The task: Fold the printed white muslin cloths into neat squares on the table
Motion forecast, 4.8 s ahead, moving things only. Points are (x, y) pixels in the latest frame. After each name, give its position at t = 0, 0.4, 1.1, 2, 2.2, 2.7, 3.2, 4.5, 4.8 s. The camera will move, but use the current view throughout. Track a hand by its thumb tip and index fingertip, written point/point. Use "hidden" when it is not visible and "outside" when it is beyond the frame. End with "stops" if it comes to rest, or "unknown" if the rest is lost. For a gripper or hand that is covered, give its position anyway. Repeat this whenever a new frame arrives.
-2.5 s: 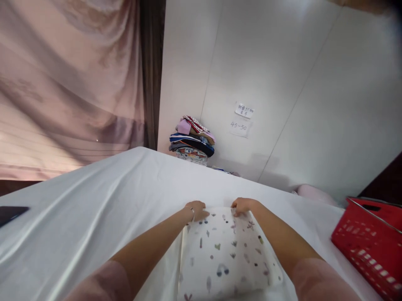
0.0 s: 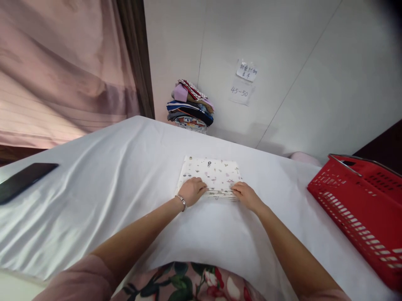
left hand: (207, 189)/(207, 190) (209, 189)/(207, 191) (208, 184)/(206, 188) (209, 189)/(208, 191) (208, 190)/(207, 192) (203, 193)/(203, 192) (198, 192)/(200, 192) (203, 194)/(205, 194) (196, 195)/(198, 195)
right hand: (234, 191)/(229, 191) (233, 191)/(232, 195) (236, 193)/(229, 192) (241, 194)/(234, 196) (240, 195)/(233, 196) (240, 197)/(232, 195) (239, 199)/(233, 194) (225, 196)/(219, 186) (214, 206)/(210, 192)

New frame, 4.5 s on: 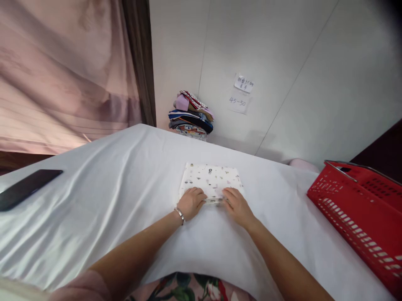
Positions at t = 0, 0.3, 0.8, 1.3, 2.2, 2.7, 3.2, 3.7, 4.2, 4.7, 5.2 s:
left hand: (205, 201)/(207, 200) (198, 202)/(200, 202) (173, 198)/(174, 201) (187, 196)/(180, 202) (198, 200)/(199, 186) (199, 203)/(199, 189) stops
right hand: (226, 202)/(220, 193) (216, 212)/(211, 198) (217, 213)/(212, 200) (216, 214)/(213, 199) (217, 213)/(210, 200) (229, 206)/(226, 195) (244, 180)/(239, 180) (236, 175)/(237, 177) (237, 173)/(238, 176) (237, 171)/(238, 175) (239, 175)/(238, 180)

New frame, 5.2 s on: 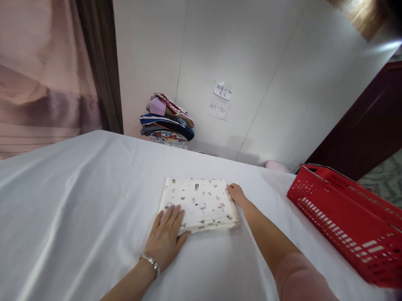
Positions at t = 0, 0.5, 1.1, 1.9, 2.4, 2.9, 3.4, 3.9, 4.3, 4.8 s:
right hand: (228, 186)/(227, 191) (234, 204)/(235, 210) (236, 201)/(236, 206) (234, 207)/(235, 210) (240, 211)/(244, 221) (239, 215)/(244, 220) (236, 217)/(241, 222) (238, 217)/(243, 221) (239, 215)/(245, 219) (236, 220)/(239, 223)

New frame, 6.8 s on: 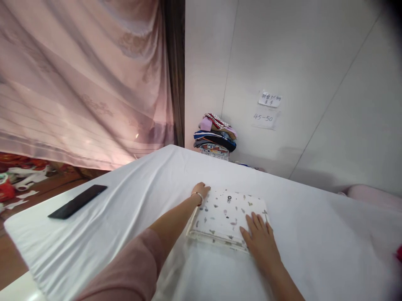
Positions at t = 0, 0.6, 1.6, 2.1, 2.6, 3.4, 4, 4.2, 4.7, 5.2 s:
printed white muslin cloth: (230, 217) (230, 217) (230, 217) (230, 217) (230, 217) (230, 217) (230, 217) (230, 217) (232, 220) (222, 236)

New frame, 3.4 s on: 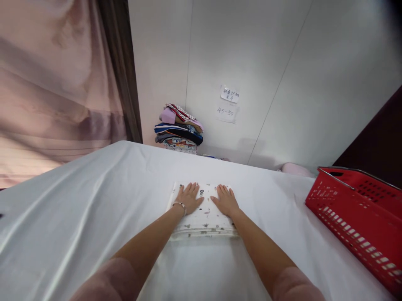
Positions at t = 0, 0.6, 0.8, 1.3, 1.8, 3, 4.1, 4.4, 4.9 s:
printed white muslin cloth: (203, 209) (203, 209) (203, 209) (205, 212) (197, 231) (195, 236) stops
left hand: (203, 198)/(199, 186) (198, 213)/(195, 199) (194, 216)/(192, 204) (177, 222)/(167, 209) (160, 226)/(154, 213) (149, 251)/(156, 229) (153, 241)/(155, 229) (148, 243)/(149, 234) (147, 243)/(149, 237)
right hand: (212, 196)/(217, 186) (217, 207)/(221, 196) (222, 209)/(223, 203) (236, 222)/(243, 207) (230, 248)/(234, 224) (159, 245)/(156, 239) (158, 242)/(156, 240) (160, 245)/(157, 240) (161, 246)/(157, 243)

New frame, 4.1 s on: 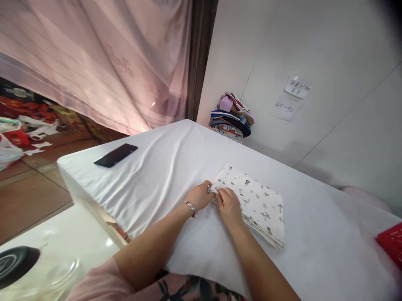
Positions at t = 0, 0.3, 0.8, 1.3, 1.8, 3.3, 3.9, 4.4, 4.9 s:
right hand: (218, 194)/(215, 193) (219, 197)/(216, 193) (219, 198)/(215, 195) (217, 197)/(215, 195) (230, 206)/(226, 206) (277, 191)/(281, 194) (276, 191)/(280, 196) (279, 193)/(273, 191) (270, 185)/(269, 181)

